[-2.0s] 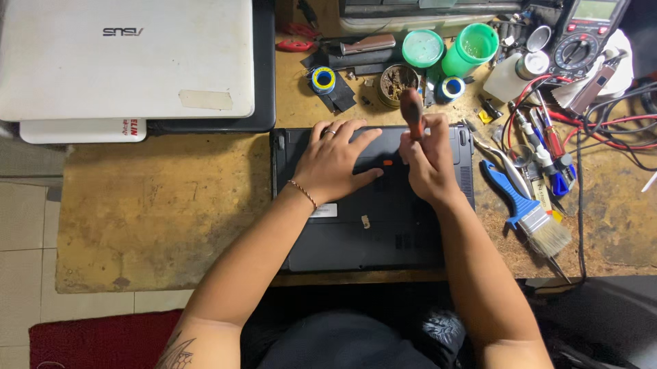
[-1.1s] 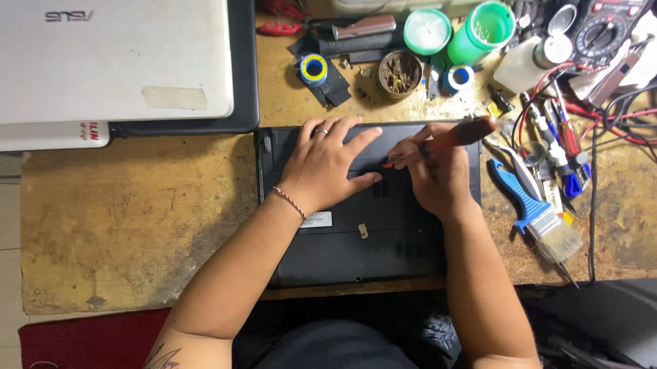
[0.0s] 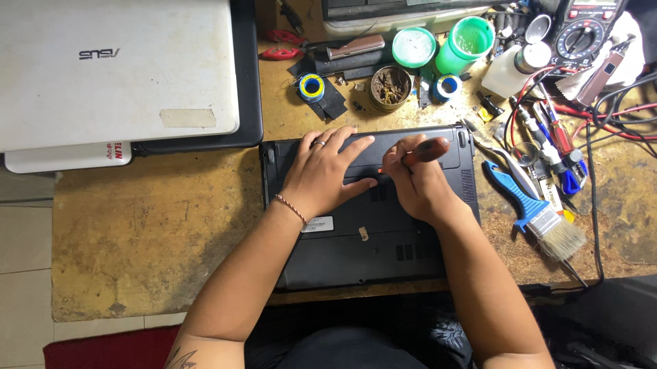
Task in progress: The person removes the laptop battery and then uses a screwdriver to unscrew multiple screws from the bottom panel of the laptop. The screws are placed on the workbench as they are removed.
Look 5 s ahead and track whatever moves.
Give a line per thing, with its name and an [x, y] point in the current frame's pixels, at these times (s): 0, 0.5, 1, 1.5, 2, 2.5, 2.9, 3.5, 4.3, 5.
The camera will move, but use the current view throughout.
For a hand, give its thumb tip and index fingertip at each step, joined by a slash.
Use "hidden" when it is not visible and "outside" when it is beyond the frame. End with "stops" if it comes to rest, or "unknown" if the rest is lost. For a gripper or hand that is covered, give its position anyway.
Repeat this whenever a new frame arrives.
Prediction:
black laptop: [370, 208] [370, 208] [370, 208] [370, 208] [370, 208] [370, 208] [370, 208] [370, 211] [373, 234] [367, 243]
blue and black laptop battery: [378, 147] [377, 147] [386, 124] [398, 67] [298, 187] [174, 249] [165, 244] stops
red and black screwdriver: [419, 155] [493, 139] [508, 147] [515, 149] [502, 131] [512, 125] [479, 125] [431, 187] [447, 199] [374, 186]
left hand: [375, 183]/[370, 139] [366, 166]/[364, 130] [367, 108]/[349, 117] [377, 93]/[348, 79] [286, 181]/[281, 192] [167, 249]/[172, 256] [157, 242]/[141, 240] [284, 247]/[264, 209] [279, 257]/[267, 233] [284, 250]/[273, 220]
right hand: [393, 155]/[395, 157] [447, 140]/[450, 142] [477, 129]/[483, 135] [483, 127]/[485, 135] [480, 126]/[491, 133] [499, 125]/[493, 129] [482, 124]/[482, 145] [415, 203]/[443, 204] [430, 221]/[456, 217] [358, 192]/[393, 145]

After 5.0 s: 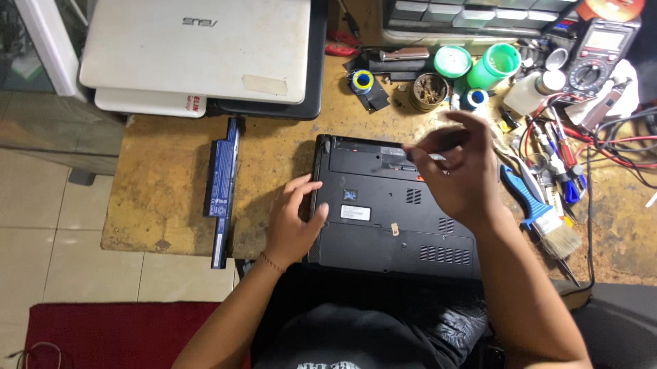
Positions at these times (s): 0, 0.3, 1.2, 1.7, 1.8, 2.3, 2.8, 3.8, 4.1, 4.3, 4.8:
red and black screwdriver: [426, 148] [353, 123] [328, 119] [316, 117] [318, 118] [310, 108] [316, 110] [319, 122] [319, 125] [322, 123] [325, 117]
left hand: [327, 208]/[320, 182] [326, 160]/[311, 133] [325, 160]/[317, 142] [323, 160]/[314, 146] [324, 161]/[316, 145] [320, 156]/[318, 143] [319, 155]/[317, 142] [314, 152]/[317, 143] [314, 150]/[319, 143] [315, 150]/[318, 142] [313, 147]/[313, 146]
right hand: [410, 154]/[449, 114] [351, 127]/[361, 106] [327, 126]/[330, 123] [325, 131]/[329, 127] [318, 122]/[336, 116] [326, 120]/[319, 98] [326, 121]/[316, 99] [328, 124]/[315, 101] [333, 135]/[303, 100] [330, 124]/[321, 112] [324, 125]/[332, 112]

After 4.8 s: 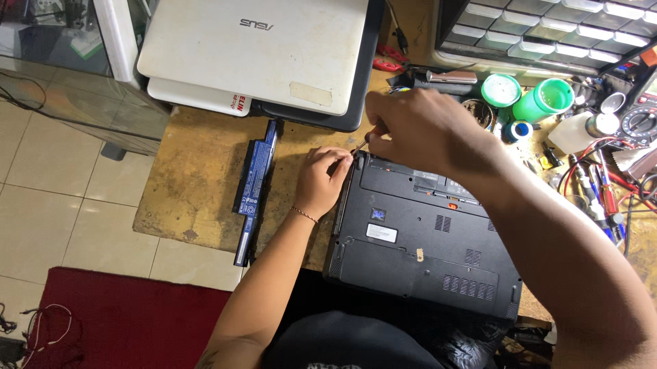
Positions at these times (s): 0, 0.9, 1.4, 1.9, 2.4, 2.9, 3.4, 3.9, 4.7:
red and black screwdriver: [374, 134] [369, 143] [365, 149] [359, 131] [362, 133] [363, 131] [368, 132] [376, 135] [376, 136]
left hand: [350, 158]/[350, 157] [335, 162]/[333, 157] [334, 161]/[334, 156] [326, 153]/[318, 145] [360, 178]/[358, 158] [361, 177]/[355, 153] [356, 174]/[348, 148] [330, 158]/[333, 150] [337, 156]/[337, 154]
right hand: [372, 142]/[381, 130] [373, 148]/[371, 148] [382, 146]/[394, 153] [358, 147]/[360, 138] [367, 159]/[363, 130] [365, 161]/[361, 130] [369, 152]/[369, 126] [372, 144]/[380, 137] [375, 144]/[381, 125]

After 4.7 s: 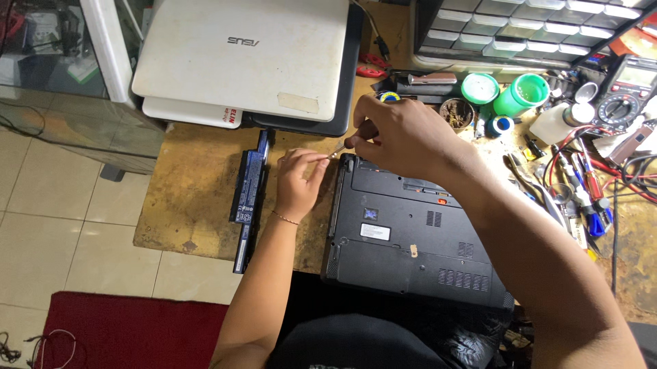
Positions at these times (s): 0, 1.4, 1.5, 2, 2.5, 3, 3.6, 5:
red and black screwdriver: [359, 136] [420, 165] [419, 166] [416, 169] [413, 169] [407, 168] [405, 169] [412, 168]
left hand: [327, 160]/[327, 158] [310, 155]/[305, 145] [312, 155]/[301, 140] [387, 188]/[390, 167] [395, 190]/[393, 174] [396, 191]/[392, 174] [395, 191]/[389, 174] [386, 179]/[392, 174]
right hand: [359, 144]/[363, 126] [426, 169]/[425, 168] [425, 171]/[431, 167] [422, 176]/[422, 177] [420, 167]/[429, 174] [409, 164]/[424, 179] [415, 181]/[409, 170] [411, 174]/[409, 149]

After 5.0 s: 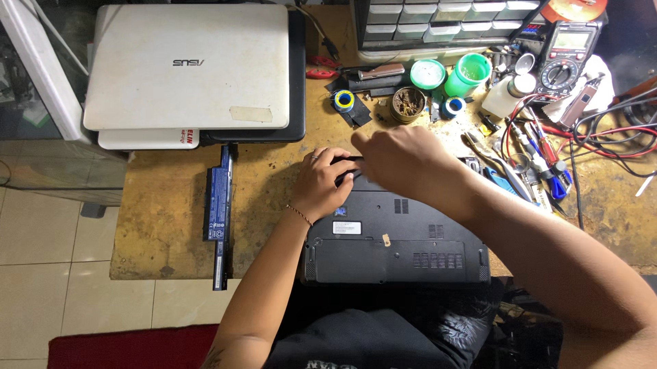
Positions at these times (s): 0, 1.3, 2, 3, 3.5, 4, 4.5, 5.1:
red and black screwdriver: [364, 162] [383, 157] [376, 157] [374, 157] [376, 157] [373, 159] [372, 160] [382, 156]
right hand: [363, 167]/[360, 144] [379, 157]/[386, 151] [372, 157]/[377, 150] [378, 159]/[384, 157] [375, 160]/[381, 155] [372, 164]/[382, 161] [374, 159]/[362, 136] [384, 157]/[388, 151]

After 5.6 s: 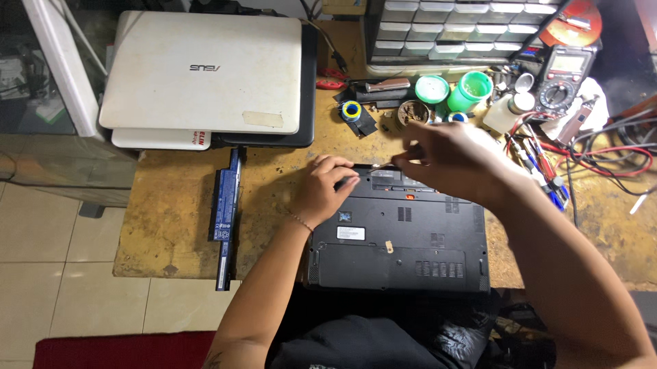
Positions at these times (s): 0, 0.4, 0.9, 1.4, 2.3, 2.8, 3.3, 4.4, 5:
red and black screwdriver: [409, 156] [482, 146] [522, 182] [497, 176] [477, 169] [477, 174] [488, 171] stops
left hand: [354, 179]/[353, 177] [284, 172]/[282, 174] [290, 172]/[287, 161] [447, 203]/[447, 184] [460, 208]/[456, 180] [460, 206]/[451, 179] [459, 208]/[453, 178] [460, 203]/[454, 179] [459, 199]/[459, 177]
right hand: [401, 169]/[412, 158] [481, 154]/[481, 144] [511, 185]/[531, 181] [493, 179]/[509, 175] [486, 176]/[476, 171] [479, 177]/[484, 184] [496, 164]/[496, 157] [500, 169]/[484, 146] [500, 173]/[500, 156]

